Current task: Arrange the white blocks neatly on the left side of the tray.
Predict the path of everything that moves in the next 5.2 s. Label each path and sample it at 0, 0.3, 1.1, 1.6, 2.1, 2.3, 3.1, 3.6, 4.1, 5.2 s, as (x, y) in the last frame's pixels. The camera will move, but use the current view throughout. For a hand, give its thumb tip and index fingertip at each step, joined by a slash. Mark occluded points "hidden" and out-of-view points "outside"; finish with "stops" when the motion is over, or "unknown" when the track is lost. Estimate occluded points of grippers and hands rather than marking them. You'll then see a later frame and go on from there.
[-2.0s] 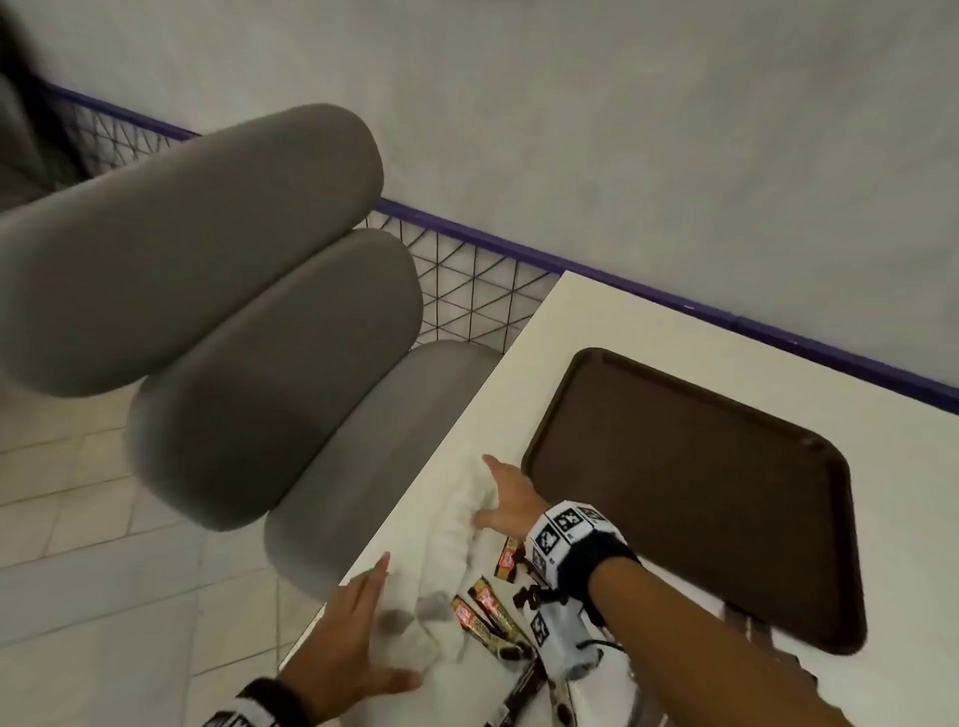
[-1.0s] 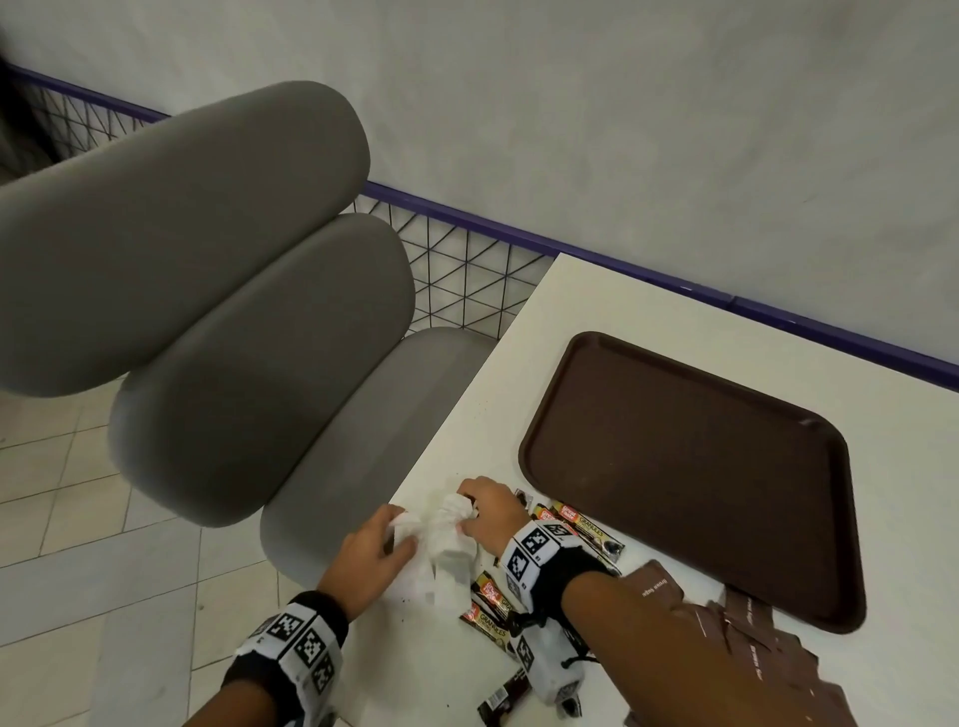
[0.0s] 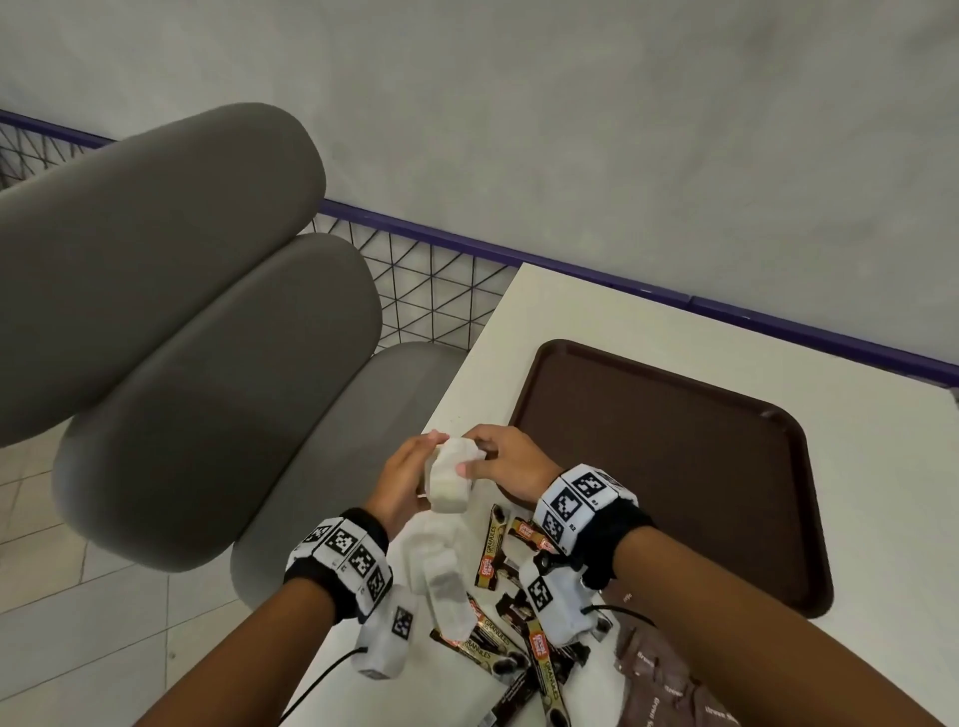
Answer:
bunch of white blocks: (453, 472) (476, 461) (507, 418) (486, 397) (470, 395) (472, 395) (481, 393) (473, 391) (465, 390) (482, 392)
white block: hidden hidden hidden hidden hidden hidden (506, 379) (547, 360) (552, 361) (559, 345)
left hand: (440, 434)/(453, 442) (475, 455)/(488, 438) (516, 405)/(514, 392) (498, 392)/(499, 376) (479, 390)/(482, 373) (487, 389)/(483, 373) (495, 385)/(492, 368) (485, 384)/(489, 369) (477, 378)/(478, 368) (498, 380)/(495, 376)
right hand: (455, 470)/(454, 452) (481, 445)/(489, 421) (525, 411)/(528, 401) (574, 351)/(584, 342) (564, 356)/(576, 351) (565, 355)/(576, 350) (514, 383)/(517, 382) (554, 372)/(561, 363) (563, 371)/(570, 359) (505, 386)/(514, 378)

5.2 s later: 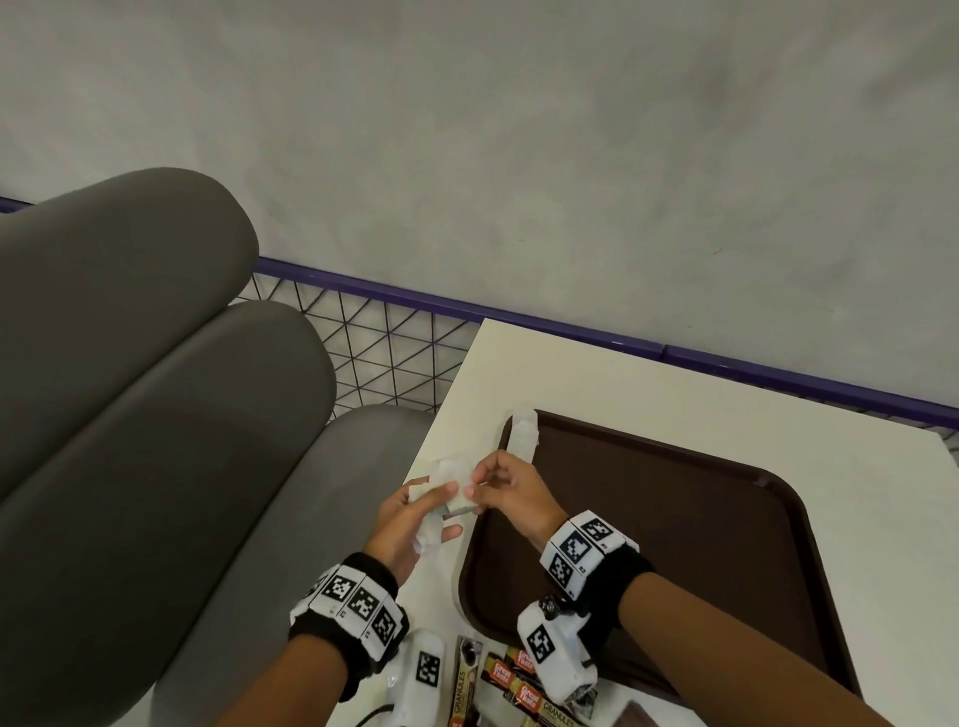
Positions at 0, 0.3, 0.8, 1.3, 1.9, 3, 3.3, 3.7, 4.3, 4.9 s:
bunch of white blocks: (439, 498) (439, 506) (431, 496) (433, 515) (440, 513) (434, 512) (442, 510) (457, 518) (441, 492) (422, 510)
white block: (462, 492) (489, 473) (517, 461) (525, 470) (521, 451) (521, 451) (521, 451) (521, 451) (521, 451) hidden
white block: hidden hidden hidden hidden (468, 482) (511, 475) stops
white block: hidden hidden hidden hidden hidden hidden hidden hidden (463, 504) (521, 488)
left hand: (457, 485)/(455, 475) (454, 493)/(458, 486) (446, 480)/(447, 471) (449, 496)/(448, 488) (464, 490)/(460, 478) (442, 486)/(446, 480) (455, 487)/(456, 480) (459, 491)/(468, 487) (450, 491)/(446, 472) (425, 504)/(435, 486)
right hand: (466, 488)/(476, 481) (497, 482)/(499, 473) (524, 467)/(523, 453) (529, 475)/(530, 460) (479, 482)/(480, 476) (521, 481)/(519, 465) (495, 474)/(498, 465) (473, 489)/(477, 492) (469, 509)/(478, 510) (538, 473)/(516, 458)

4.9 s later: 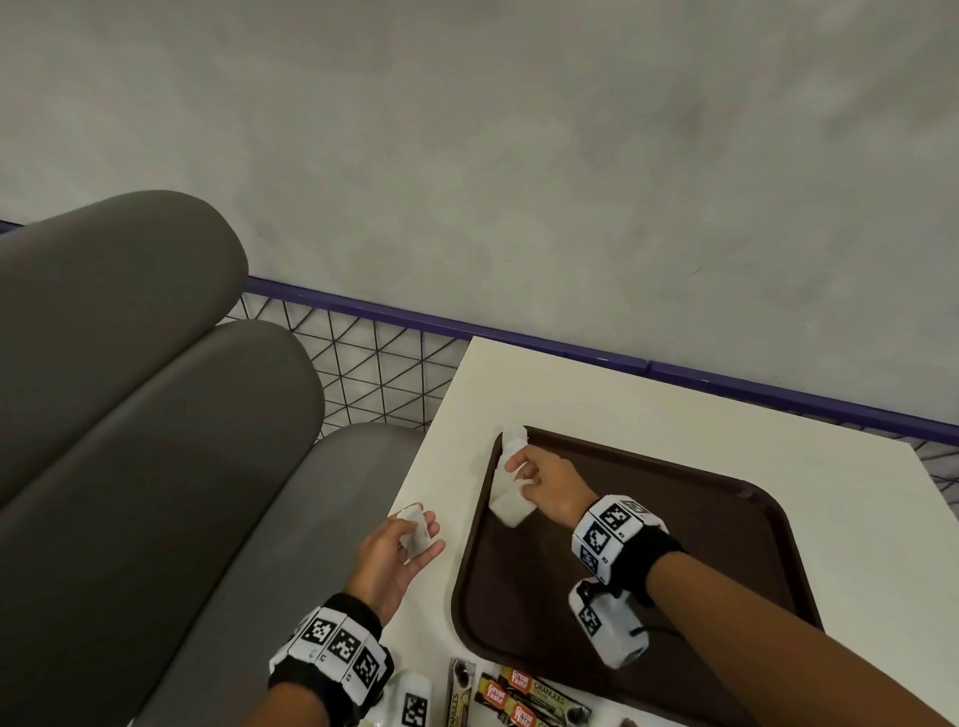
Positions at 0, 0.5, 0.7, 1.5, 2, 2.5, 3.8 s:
white block: hidden hidden hidden (455, 520) (497, 526) (495, 525) (498, 512)
left hand: (417, 523)/(427, 504) (406, 523)/(424, 509) (411, 515)/(425, 504) (451, 527)/(453, 500) (440, 525)/(440, 509) (405, 566)/(407, 549) outside
right hand: (528, 490)/(507, 475) (508, 482)/(488, 479) (502, 483)/(489, 472) (462, 514)/(467, 512) (505, 516)/(510, 512) (506, 516)/(509, 502) outside

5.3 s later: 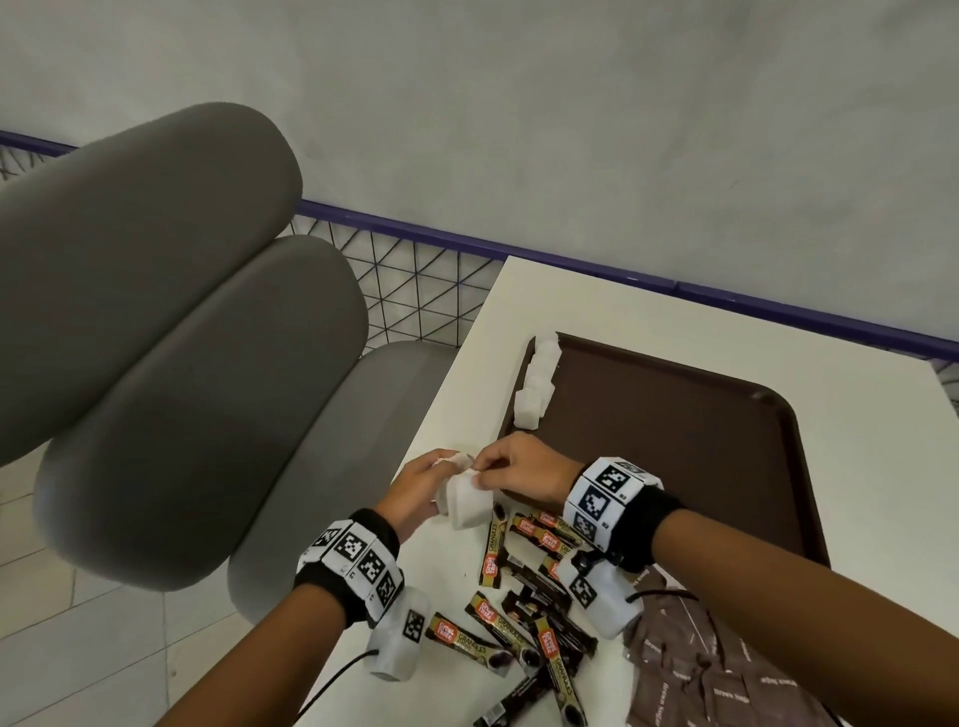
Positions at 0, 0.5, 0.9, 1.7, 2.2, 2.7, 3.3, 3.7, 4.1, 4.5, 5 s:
bunch of white blocks: (465, 493) (474, 457) (473, 453) (454, 450) (464, 440) (460, 436) (449, 436) (448, 433) stops
white block: hidden hidden (515, 432) (525, 416) (531, 399) stops
white block: hidden hidden hidden hidden hidden (485, 444) (522, 434) (519, 435) (518, 436) (516, 439) hidden
white block: hidden hidden hidden hidden hidden hidden hidden hidden hidden (483, 417) (523, 430)
left hand: (460, 463)/(473, 463) (471, 457)/(473, 440) (476, 443)/(472, 428) (456, 448)/(451, 429) (469, 441)/(460, 425) (472, 436)/(465, 422) (455, 438)/(452, 429) (463, 434)/(455, 423) (471, 428)/(462, 417) (478, 429)/(476, 416) (455, 429)/(454, 421)
right hand: (474, 478)/(467, 477) (497, 454)/(507, 433) (531, 437)/(522, 420) (533, 428)/(531, 407) (492, 440)/(496, 431) (492, 455)/(487, 437) (532, 445)/(524, 427) (529, 444)/(520, 427) (491, 436)/(486, 429) (503, 420)/(489, 410) (539, 441)/(529, 421)

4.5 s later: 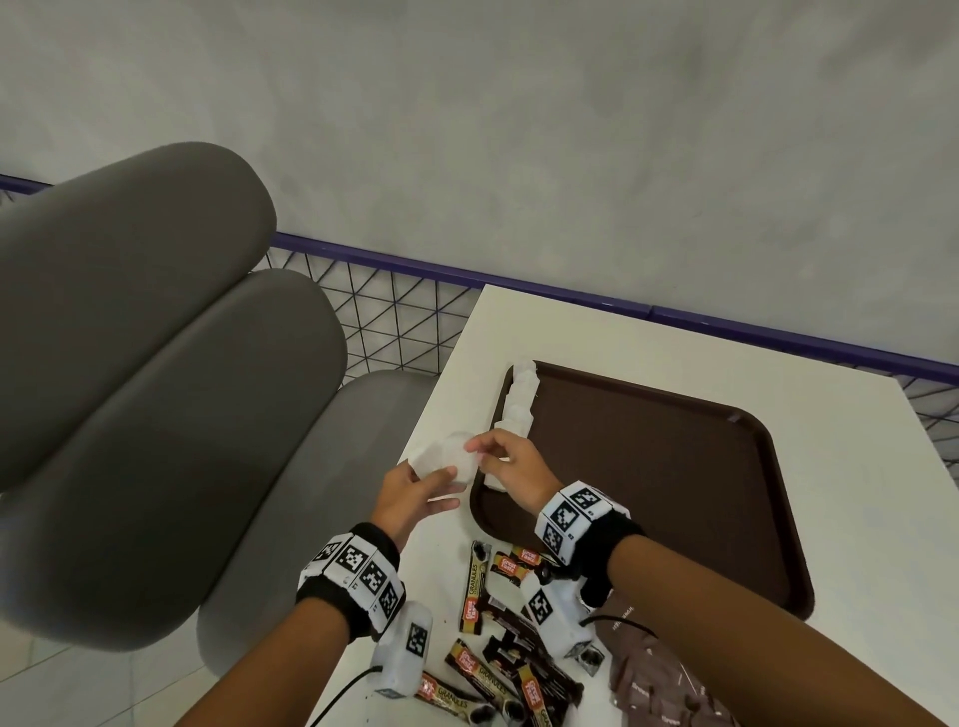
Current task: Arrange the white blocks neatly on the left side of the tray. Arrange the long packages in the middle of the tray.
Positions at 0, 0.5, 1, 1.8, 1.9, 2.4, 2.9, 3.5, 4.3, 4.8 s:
white block: (460, 454) (502, 464) (496, 480) hidden hidden hidden hidden hidden hidden hidden
white block: hidden hidden hidden (483, 476) (500, 480) (496, 497) stops
bunch of long coffee sachets: (503, 642) (503, 642) (503, 642) (503, 642) (503, 642) (503, 642) (503, 642) (505, 651) (476, 625) (483, 635)
left hand: (455, 467)/(452, 454) (433, 466)/(431, 458) (428, 469)/(428, 471) (463, 482)/(461, 474) (455, 484)/(452, 475) (440, 499)/(440, 489) (461, 546)/(461, 538) (460, 585)/(464, 564) (456, 598)/(467, 567) (474, 604)/(484, 576)
right hand: (480, 456)/(466, 446) (519, 475)/(508, 455) (511, 490)/(498, 473) (491, 487)/(483, 471) (510, 490)/(505, 474) (502, 509)/(495, 491) (576, 513)/(575, 503) (542, 610)/(546, 578) (507, 658)/(506, 566) (503, 684)/(500, 563)

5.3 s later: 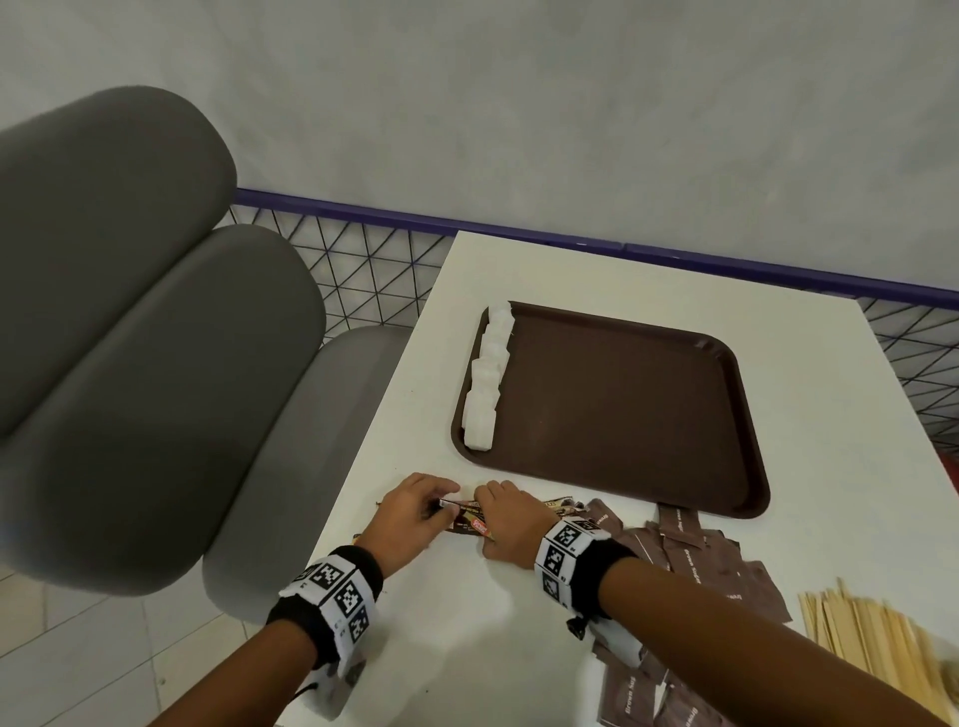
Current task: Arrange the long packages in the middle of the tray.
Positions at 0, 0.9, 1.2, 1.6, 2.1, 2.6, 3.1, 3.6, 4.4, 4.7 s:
bunch of long coffee sachets: (468, 516) (507, 418) (509, 418) (558, 411) (491, 425) (483, 437) (464, 425) (477, 400) (436, 346) (423, 351)
long gold coffee sachet: hidden hidden hidden hidden hidden hidden (531, 456) (529, 424) (549, 315) (542, 322)
left hand: (453, 503)/(460, 484) (413, 475)/(423, 437) (528, 461)/(508, 426) (514, 499)/(518, 487) (487, 434)/(506, 414) (503, 424)/(519, 423) (483, 420)/(480, 410) (510, 418)/(506, 397) (458, 349)/(458, 344) (441, 351)/(445, 342)
right hand: (483, 537)/(481, 500) (493, 445)/(489, 422) (493, 417)/(497, 415) (537, 405)/(546, 408) (487, 428)/(505, 412) (480, 469)/(492, 405) (491, 435)/(488, 444) (492, 445)/(510, 454) (567, 323)/(566, 327) (561, 325)/(562, 335)

